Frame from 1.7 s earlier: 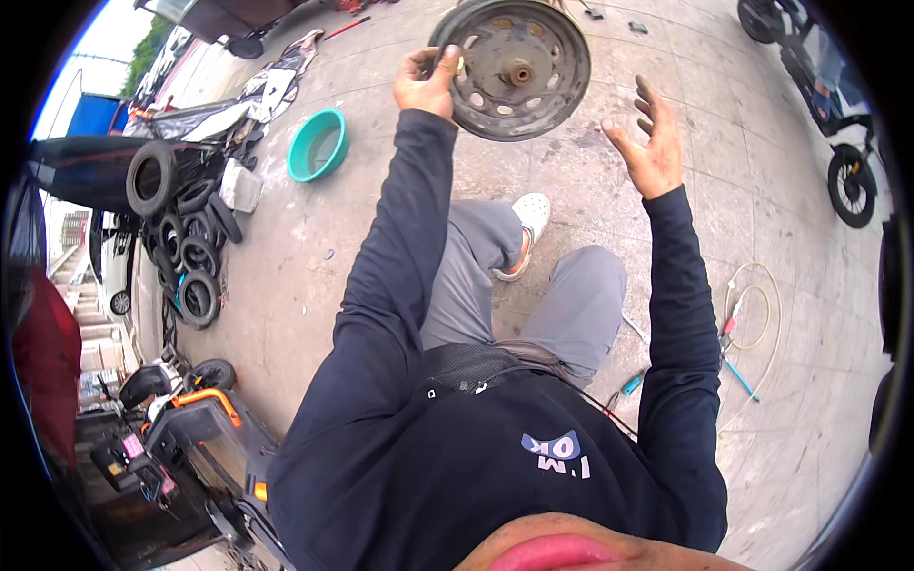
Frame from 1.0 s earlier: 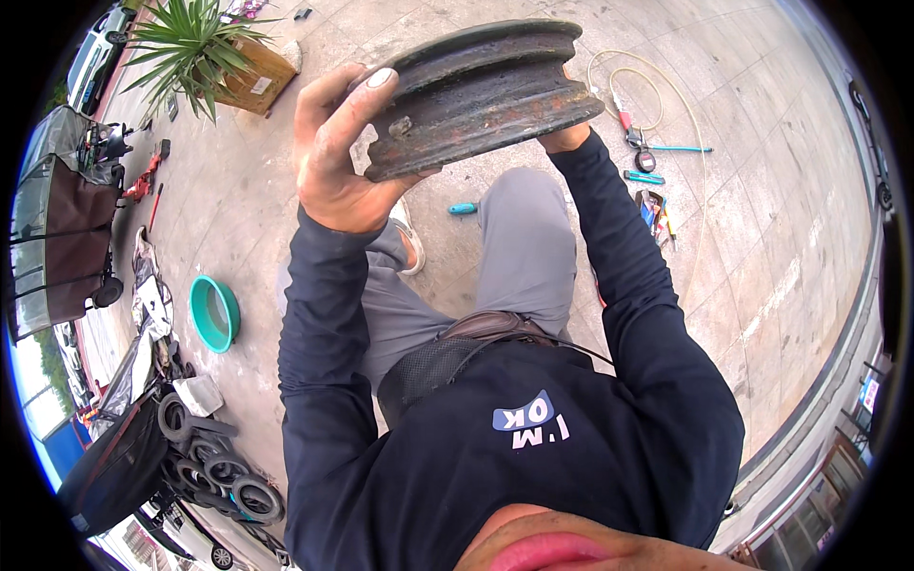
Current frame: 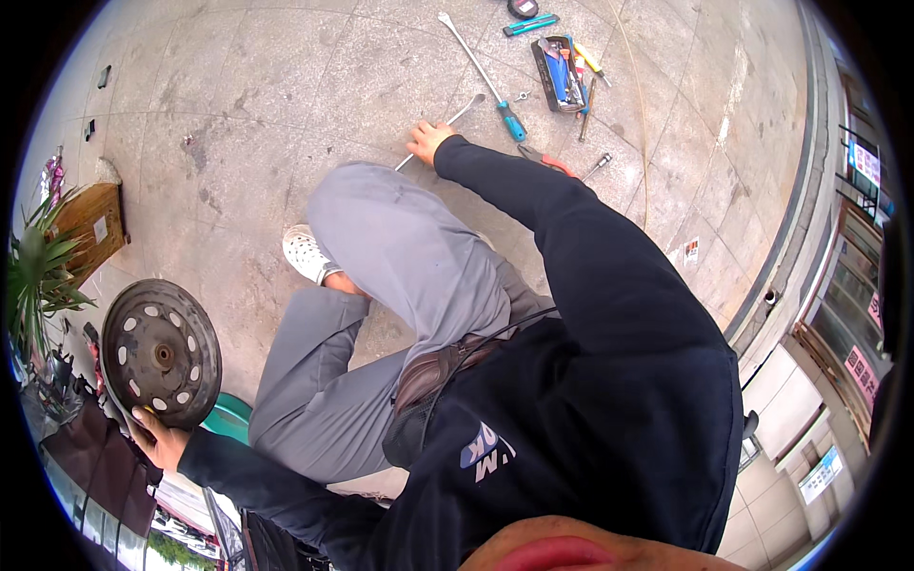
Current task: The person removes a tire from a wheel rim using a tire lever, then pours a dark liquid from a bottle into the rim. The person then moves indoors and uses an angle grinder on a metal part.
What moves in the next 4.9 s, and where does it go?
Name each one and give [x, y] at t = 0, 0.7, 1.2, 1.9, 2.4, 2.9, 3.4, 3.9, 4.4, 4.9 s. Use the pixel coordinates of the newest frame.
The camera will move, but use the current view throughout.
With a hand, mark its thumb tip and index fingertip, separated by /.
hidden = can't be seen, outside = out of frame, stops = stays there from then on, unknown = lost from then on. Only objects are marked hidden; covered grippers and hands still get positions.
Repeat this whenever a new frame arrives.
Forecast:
metal wheel rim: [160, 354] hidden hidden [844, 443] [791, 495] [758, 519] [751, 506] [726, 525] [683, 537] [647, 533]
steel tire lever: [440, 131] [789, 57] hidden hidden hidden hidden hidden hidden hidden hidden
right hand: [421, 148]/[418, 144] [669, 461]/[771, 346] unknown

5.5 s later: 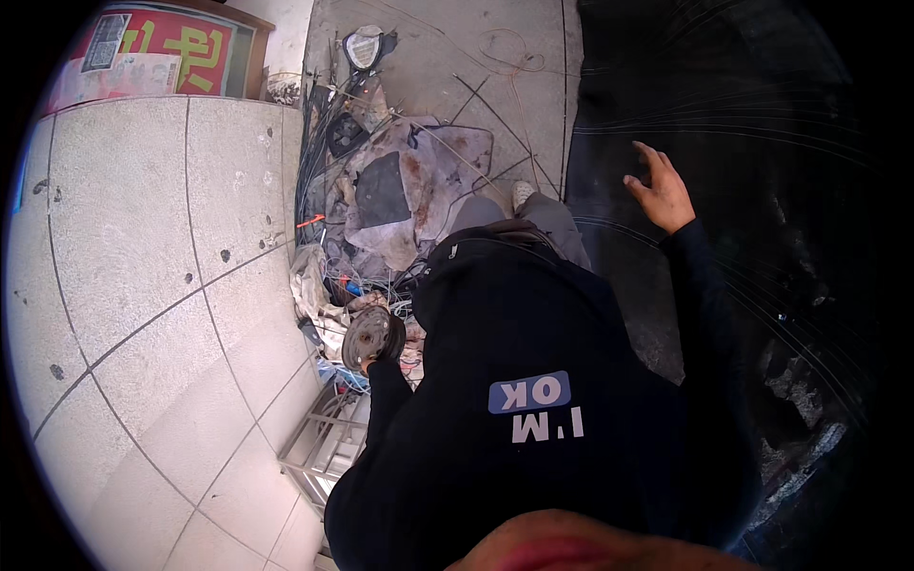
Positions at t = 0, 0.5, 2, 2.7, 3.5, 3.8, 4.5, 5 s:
metal wheel rim: [373, 338] [372, 226] [333, 76] [311, 91] stops
left hand: [360, 345]/[367, 340] [367, 233]/[374, 228] [338, 62]/[345, 66] [320, 79]/[336, 87] stops
right hand: [631, 183]/[639, 147] outside [252, 114]/[247, 115] [271, 52]/[265, 71] [278, 61]/[279, 66] stops

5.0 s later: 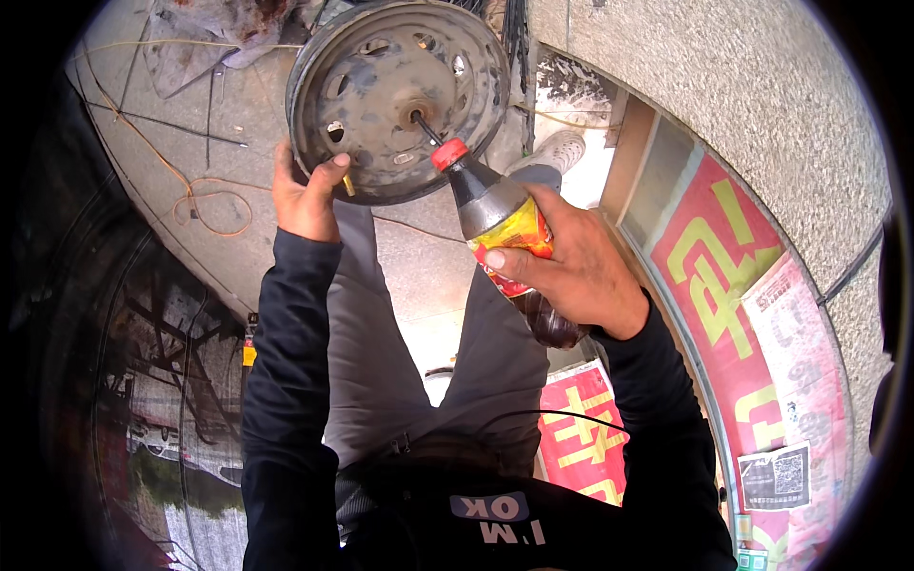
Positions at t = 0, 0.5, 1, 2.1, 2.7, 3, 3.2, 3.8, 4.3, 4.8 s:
metal wheel rim: [398, 103] [409, 107] [408, 107] [428, 122] [423, 208] [415, 243] [428, 284] [417, 256] [450, 185] [457, 186]
cola bottle with red cap and spout: [507, 243] [510, 247] [527, 267] [593, 266] [641, 259] [598, 221] [608, 215] [621, 273] [572, 374] [545, 359]
left hand: [340, 157]/[319, 126] [342, 161]/[334, 133] [345, 167]/[324, 130] [359, 173]/[365, 144] [350, 268]/[361, 269] [327, 337]/[347, 366] [362, 386]/[410, 434] [342, 342]/[275, 226] [344, 265]/[300, 160] [360, 266]/[287, 140]
right hand: [495, 259]/[515, 209] [494, 263]/[512, 215] [507, 276]/[500, 232] [607, 310]/[574, 221] [667, 295]/[618, 205] [642, 226]/[574, 171] [671, 232]/[581, 156] [662, 304]/[595, 215] [571, 420]/[567, 348] [540, 387]/[541, 331]

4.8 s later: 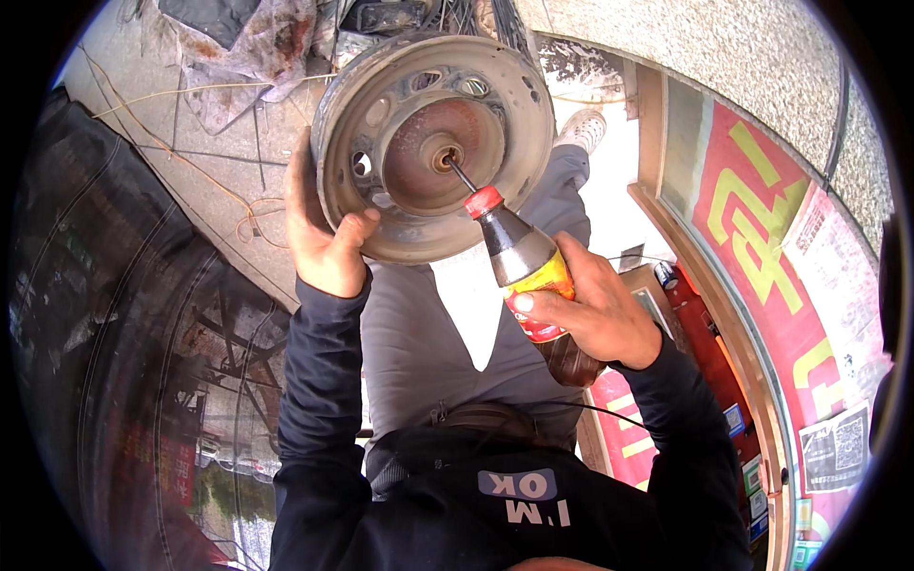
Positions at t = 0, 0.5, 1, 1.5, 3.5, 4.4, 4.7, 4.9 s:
metal wheel rim: [434, 148] [431, 150] [438, 151] [437, 159] [357, 143] [327, 416] outside outside
cola bottle with red cap and spout: [536, 285] [540, 284] [553, 281] [555, 287] [618, 67] hidden hidden hidden
left hand: [365, 215]/[307, 138] [373, 213]/[306, 134] [377, 216]/[308, 135] [384, 221]/[313, 143] [327, 195]/[306, 171] [270, 456]/[166, 376] [227, 554]/[116, 503] outside/[108, 529]
right hand: [523, 304]/[538, 267] [523, 299]/[530, 268] [532, 298]/[534, 266] [531, 301]/[539, 273] [597, 60]/[622, 55] [331, 366]/[288, 120] unknown

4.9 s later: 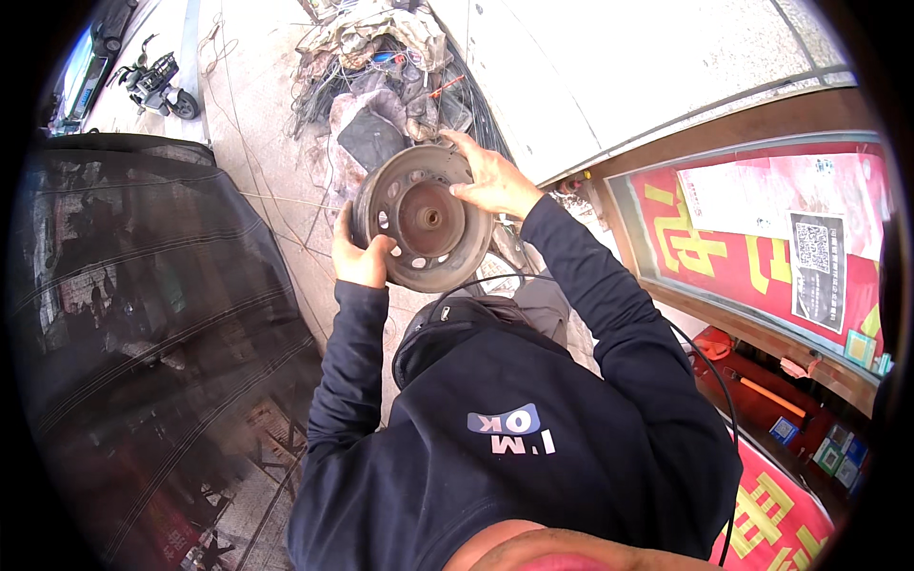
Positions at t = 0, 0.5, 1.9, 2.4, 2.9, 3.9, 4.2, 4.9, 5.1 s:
metal wheel rim: [424, 218] [426, 206] [577, 317] [451, 257] [415, 220] [674, 428] [686, 461] [766, 409] [792, 387]
left hand: [381, 242]/[352, 203] [388, 228]/[349, 194] [534, 317]/[516, 266] [422, 267]/[380, 233] [389, 235]/[350, 208] [667, 420]/[697, 388] [708, 439]/[714, 418] [762, 412]/[772, 384] [798, 382]/[795, 365]
right hand: [452, 190]/[449, 131] [720, 52]/[792, 89] [682, 286]/[716, 239] unknown

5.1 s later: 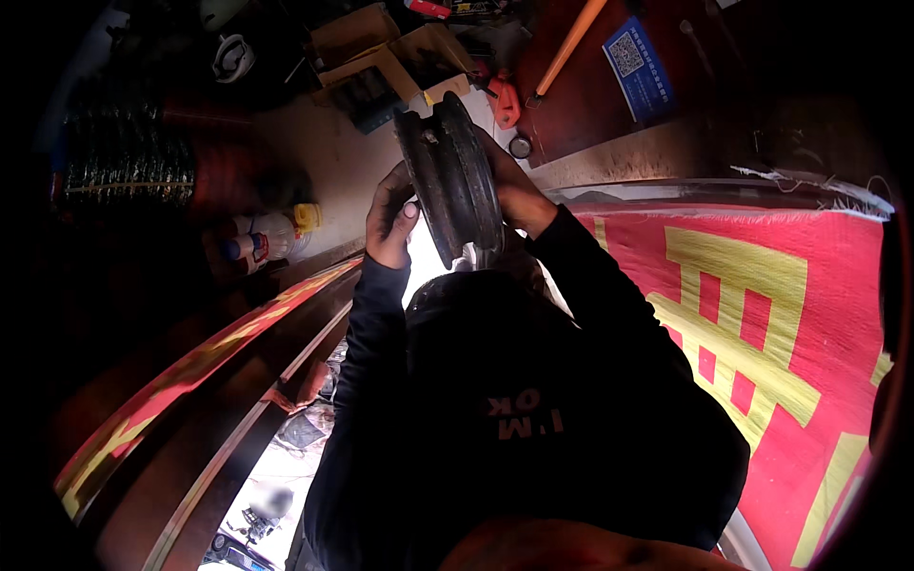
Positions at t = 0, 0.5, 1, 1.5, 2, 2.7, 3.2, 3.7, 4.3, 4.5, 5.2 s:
metal wheel rim: [450, 180] [328, 33] [291, 63] [301, 96] [335, 99] [378, 96] [388, 149] [405, 190] [410, 189] [314, 104] hidden
angle grinder: hidden hidden hidden hidden outside outside outside outside [383, 4] outside outside
left hand: [412, 210]/[405, 167] [355, 60]/[294, 66] [279, 69]/[247, 87] [291, 93]/[268, 118] [360, 62]/[340, 89] [369, 66]/[347, 91] [377, 130]/[376, 156] [416, 181]/[415, 200] [414, 181]/[415, 204] [317, 85]/[315, 82] unknown
right hand: [454, 196]/[456, 121] [326, 41]/[344, 4] outside outside outside outside outside outside [407, 1]/[398, 4] outside outside

